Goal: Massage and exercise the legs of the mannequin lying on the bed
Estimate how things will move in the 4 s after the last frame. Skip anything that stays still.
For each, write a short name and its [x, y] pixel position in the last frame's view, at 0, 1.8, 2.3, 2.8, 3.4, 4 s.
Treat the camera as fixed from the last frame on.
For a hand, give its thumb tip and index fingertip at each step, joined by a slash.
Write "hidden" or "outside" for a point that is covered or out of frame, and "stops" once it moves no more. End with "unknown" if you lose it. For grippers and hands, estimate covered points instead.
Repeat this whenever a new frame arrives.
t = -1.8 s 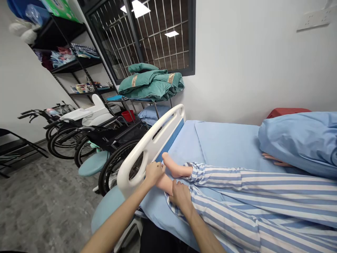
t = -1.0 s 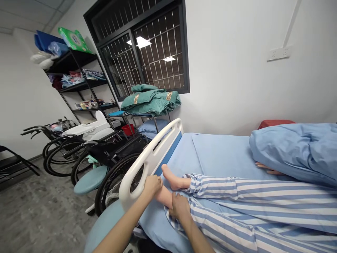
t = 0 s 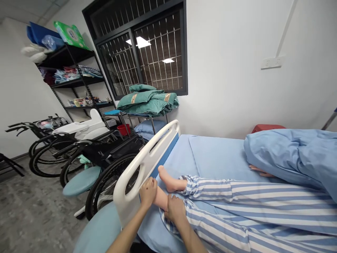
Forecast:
mannequin's left leg in striped pajamas: [221, 231] hidden [231, 238] stops
right hand: [168, 213]/[169, 200] [169, 188]/[171, 182] [168, 189]/[173, 180] stops

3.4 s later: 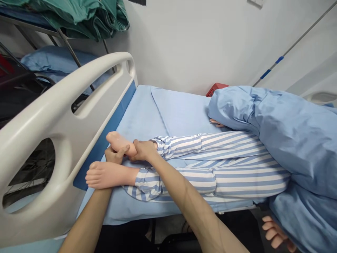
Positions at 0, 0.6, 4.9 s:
left hand: [93, 171]/[96, 163] [124, 148]/[117, 150] unknown

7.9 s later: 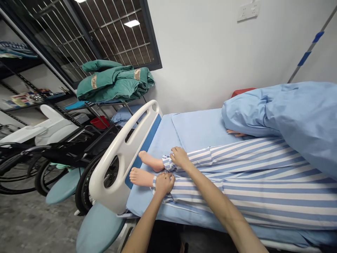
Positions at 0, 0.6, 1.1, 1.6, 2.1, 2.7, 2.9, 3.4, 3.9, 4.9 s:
left hand: [172, 176]/[172, 178] [172, 151]/[175, 155] [173, 151]/[175, 153] [174, 152]/[175, 154] [174, 144]/[175, 149] [177, 148]/[180, 151] [177, 148]/[180, 152] [179, 148]/[182, 152] [180, 136]/[182, 143] [186, 147]/[188, 151]
right hand: [172, 154]/[172, 153] [178, 152]/[178, 155] [175, 148]/[176, 151] [176, 149]/[177, 155] [177, 146]/[178, 153] [178, 145]/[180, 152] [179, 145]/[180, 152] [183, 145]/[183, 152] [185, 142]/[187, 150] [185, 135]/[187, 143]

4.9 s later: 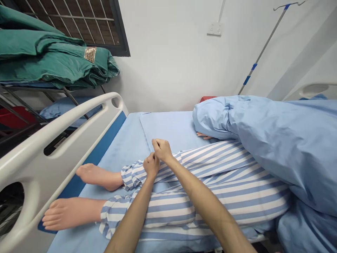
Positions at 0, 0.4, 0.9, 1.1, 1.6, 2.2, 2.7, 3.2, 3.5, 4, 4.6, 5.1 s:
left hand: [155, 155]/[158, 159] [157, 153]/[158, 160] [158, 141]/[158, 148] [161, 150]/[162, 157] [164, 146]/[163, 153] [167, 147]/[169, 156] [170, 140]/[170, 150] [172, 143]/[174, 154] [174, 140]/[174, 150] [176, 143]/[179, 152] [182, 142]/[186, 149] [185, 143]/[188, 150]
right hand: [154, 141]/[156, 151] [161, 149]/[160, 157] [165, 145]/[165, 154] [165, 145]/[165, 153] [168, 145]/[169, 154] [169, 145]/[168, 153] [172, 144]/[170, 152] [175, 143]/[176, 151] [179, 141]/[180, 150] [179, 142]/[180, 150] [186, 139]/[188, 147] [190, 141]/[191, 149]

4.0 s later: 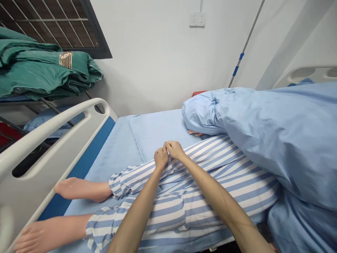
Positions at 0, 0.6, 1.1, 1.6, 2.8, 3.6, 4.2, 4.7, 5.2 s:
mannequin's right leg in striped pajamas: [170, 166] [171, 166] [170, 163] [170, 165] [173, 164] [173, 162] [175, 162] stops
left hand: [164, 145]/[168, 154] [170, 144]/[175, 149] [173, 144]/[178, 151] [177, 145]/[181, 149] [182, 142]/[186, 148] [187, 138]/[190, 145] [194, 136]/[197, 140] [195, 134]/[198, 140] [201, 133]/[202, 137]
right hand: [166, 144]/[168, 152] [173, 140]/[175, 148] [178, 141]/[179, 149] [180, 138]/[182, 147] [185, 137]/[187, 145] [188, 135]/[190, 142] [198, 129]/[199, 138] [199, 131]/[197, 138] [204, 126]/[201, 133]

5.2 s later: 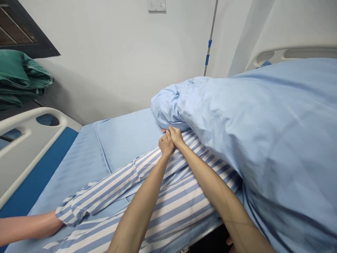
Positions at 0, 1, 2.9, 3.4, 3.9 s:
mannequin's right leg in striped pajamas: [138, 170] [139, 171] [117, 185] [117, 185] [124, 180]
left hand: [167, 133]/[171, 136] [176, 130]/[178, 133] [66, 192]/[80, 196] [46, 189]/[67, 189] [82, 185]/[91, 185]
right hand: [167, 125]/[167, 133] [175, 124]/[177, 131] [78, 181]/[91, 183] [62, 188]/[72, 197] [75, 185]/[82, 192]

